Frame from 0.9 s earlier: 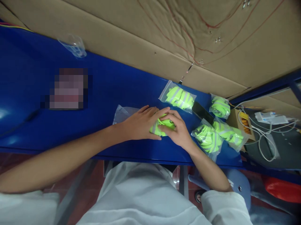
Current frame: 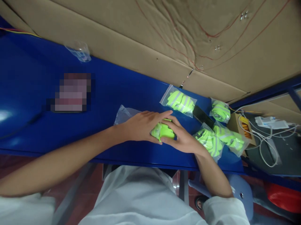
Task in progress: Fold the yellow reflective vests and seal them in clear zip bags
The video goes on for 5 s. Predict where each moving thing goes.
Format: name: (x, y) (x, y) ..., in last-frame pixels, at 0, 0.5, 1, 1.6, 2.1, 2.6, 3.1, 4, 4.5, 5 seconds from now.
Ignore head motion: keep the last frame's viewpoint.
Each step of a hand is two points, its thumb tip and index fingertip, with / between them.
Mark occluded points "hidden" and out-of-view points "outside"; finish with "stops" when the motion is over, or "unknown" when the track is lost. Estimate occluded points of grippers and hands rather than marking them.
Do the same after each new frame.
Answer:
yellow reflective vest: (162, 131) (161, 126) (159, 125) (157, 123) (158, 123) (159, 123) (155, 126) (144, 136) (150, 139) (154, 130)
clear zip bag: (125, 116) (126, 114) (123, 111) (120, 106) (128, 104) (151, 123) (152, 127) (143, 136) (149, 137) (154, 127)
left hand: (160, 142)/(170, 112) (157, 140)/(172, 112) (152, 139)/(170, 109) (154, 135)/(170, 108) (156, 130)/(171, 112) (150, 132)/(158, 113) (161, 135)/(158, 123) (164, 135)/(165, 130) (169, 129)/(167, 125) (165, 112)/(164, 112)
right hand: (160, 138)/(157, 121) (160, 125)/(162, 114) (157, 130)/(161, 114) (155, 132)/(151, 121) (160, 128)/(152, 123) (164, 119)/(162, 115) (163, 127)/(159, 121) (169, 145)/(157, 138) (170, 130)/(164, 119) (172, 120)/(172, 111)

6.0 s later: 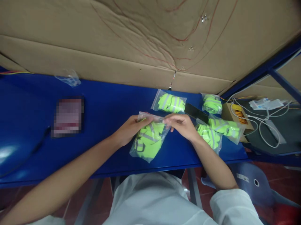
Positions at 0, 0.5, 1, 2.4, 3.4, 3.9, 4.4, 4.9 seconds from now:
yellow reflective vest: (150, 139) (151, 138) (148, 146) (148, 142) (148, 143) (148, 145) (149, 145) (150, 148)
clear zip bag: (150, 137) (151, 137) (148, 146) (148, 140) (147, 142) (148, 143) (149, 143) (149, 146)
left hand: (154, 118)/(158, 119) (150, 120)/(150, 120) (145, 127)/(144, 125) (156, 124)/(153, 121) (155, 122)/(154, 122) (157, 125)/(156, 124) (157, 124)/(156, 123) (159, 127)/(158, 124)
right hand: (165, 121)/(164, 124) (168, 116)/(168, 121) (163, 121)/(164, 126) (162, 123)/(165, 125) (162, 124)/(166, 126) (162, 125)/(164, 127) (163, 125)/(165, 126) (161, 127)/(162, 127)

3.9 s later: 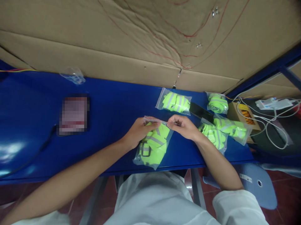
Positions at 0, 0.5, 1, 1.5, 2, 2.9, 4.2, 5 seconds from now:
yellow reflective vest: (153, 144) (154, 144) (155, 147) (156, 148) (158, 151) (155, 148) (139, 85) (139, 85)
clear zip bag: (153, 142) (154, 143) (154, 145) (156, 147) (157, 150) (154, 147) (140, 86) (140, 86)
yellow reflective vest: (218, 103) (218, 103) (218, 103) (218, 103) (218, 103) (218, 103) (217, 101) (166, 112)
clear zip bag: (217, 103) (217, 103) (217, 103) (217, 103) (217, 103) (217, 103) (216, 101) (163, 111)
left hand: (163, 125)/(162, 123) (162, 123)/(162, 123) (165, 127)/(163, 124) (164, 122)/(164, 121) (164, 120)/(167, 120) (161, 122)/(161, 126) (157, 118)/(158, 103) (153, 108)/(152, 110)
right hand: (167, 125)/(169, 126) (169, 125)/(170, 126) (166, 126)/(167, 127) (165, 127)/(166, 128) (163, 128)/(166, 130) (162, 125)/(166, 128) (215, 103)/(223, 96) (177, 125)/(165, 117)

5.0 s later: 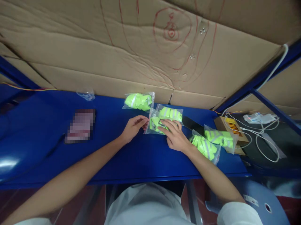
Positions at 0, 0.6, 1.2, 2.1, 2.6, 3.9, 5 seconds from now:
clear zip bag: (157, 123) (162, 129) stops
left hand: (148, 121)/(148, 122) (155, 131)/(152, 132) (158, 138)/(155, 137) (159, 136)/(157, 136) (159, 138)/(155, 138) (158, 135)/(155, 139) (160, 139)/(158, 139)
right hand: (170, 136)/(159, 128) (157, 143)/(158, 139) (157, 140)/(160, 141) (159, 137)/(160, 140) (159, 140)/(159, 142) stops

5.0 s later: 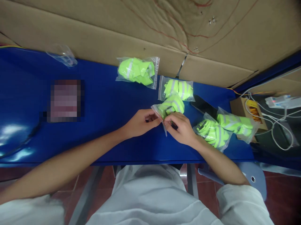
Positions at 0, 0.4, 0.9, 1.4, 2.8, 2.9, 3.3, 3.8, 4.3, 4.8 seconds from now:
yellow reflective vest: (171, 106) (169, 106) (170, 108) (165, 118) (164, 123) (168, 121) (243, 79) (210, 82) stops
clear zip bag: (169, 109) (163, 107) (168, 112) (167, 119) (163, 125) (167, 123) (142, 73) (135, 92) (105, 88) (105, 88)
yellow reflective vest: (178, 89) (178, 89) (178, 89) (178, 89) (178, 89) (178, 89) (178, 89) (177, 90) (170, 92) (169, 103)
clear zip bag: (176, 89) (176, 89) (176, 89) (176, 89) (176, 89) (176, 89) (176, 89) (173, 89) (167, 94) (168, 103)
left hand: (165, 122)/(162, 122) (162, 124)/(160, 126) (160, 129)/(156, 134) (164, 131)/(162, 99) (155, 121)/(170, 108) (155, 120)/(166, 102) (141, 92)/(126, 70) (127, 92)/(138, 85) (153, 100)/(152, 110) (160, 115)/(156, 120)
right hand: (166, 123)/(166, 126) (163, 125)/(165, 127) (183, 115)/(181, 118) (191, 105)/(188, 109) (167, 125)/(163, 112) (169, 123)/(167, 113) (244, 84)/(232, 85) (179, 102)/(183, 88) (175, 107)/(165, 98) (157, 120)/(158, 115)

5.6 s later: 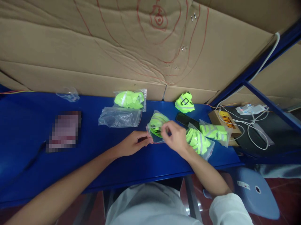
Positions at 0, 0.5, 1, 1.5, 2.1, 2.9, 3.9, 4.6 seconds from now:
yellow reflective vest: (129, 99) (129, 99) (129, 99) (129, 99) (129, 99) (129, 99) (163, 110) (159, 129)
clear zip bag: (131, 99) (131, 99) (131, 99) (131, 99) (131, 99) (131, 99) (167, 110) (158, 129)
yellow reflective vest: (159, 124) (153, 133) (152, 132) (153, 132) (180, 106) (172, 109) stops
clear zip bag: (158, 128) (159, 133) (156, 133) (156, 134) (144, 116) (148, 120) (151, 123) (151, 123)
left hand: (153, 140)/(151, 145) (151, 138)/(145, 116) (146, 135)/(147, 119) (148, 139)/(152, 122) (143, 125)/(137, 111) (143, 129)/(142, 118) (150, 133)/(145, 116) (143, 144)/(143, 122)
right hand: (164, 128)/(164, 131) (172, 122)/(175, 122) (159, 142)/(158, 126) (155, 141)/(154, 131) (189, 104)/(189, 104) (145, 94)/(147, 98) (174, 107)/(177, 110) (165, 132)/(165, 130)

